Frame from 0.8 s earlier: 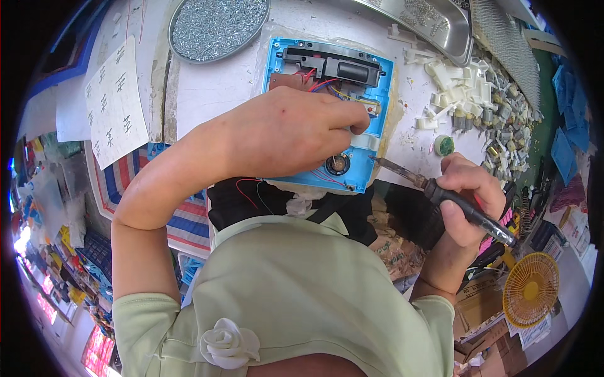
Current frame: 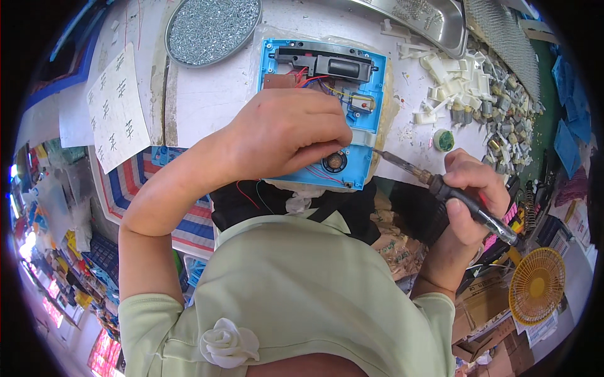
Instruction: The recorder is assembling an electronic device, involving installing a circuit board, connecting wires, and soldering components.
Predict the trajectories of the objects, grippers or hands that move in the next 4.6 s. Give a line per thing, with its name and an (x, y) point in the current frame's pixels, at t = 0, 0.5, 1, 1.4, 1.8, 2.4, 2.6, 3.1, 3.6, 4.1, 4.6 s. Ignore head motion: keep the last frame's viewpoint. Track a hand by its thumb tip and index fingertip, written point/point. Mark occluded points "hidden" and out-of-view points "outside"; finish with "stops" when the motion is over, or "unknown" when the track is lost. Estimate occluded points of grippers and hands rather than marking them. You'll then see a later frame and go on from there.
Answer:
black-handled soldering iron: (451, 195) (416, 188) (417, 187) (448, 200) (511, 273) (522, 263) (528, 234) (531, 230) stops
left hand: (329, 144)/(337, 137) (322, 149)/(329, 142) (323, 149)/(328, 142) (321, 148)/(326, 143) (314, 144)/(319, 134) (313, 147)/(318, 136) (316, 147)/(329, 135) (303, 145)/(326, 136) (336, 122)/(354, 106) (339, 121)/(353, 105) (341, 126)/(354, 109)
right hand: (445, 207)/(448, 177) (410, 197)/(411, 170) (405, 194)/(407, 168) (450, 211)/(455, 184) (512, 280)/(516, 276) (527, 267)/(526, 265) (530, 238)/(529, 236) (399, 127)/(410, 122) (372, 107)/(389, 113) (379, 106)/(392, 110) (377, 107)/(385, 118)

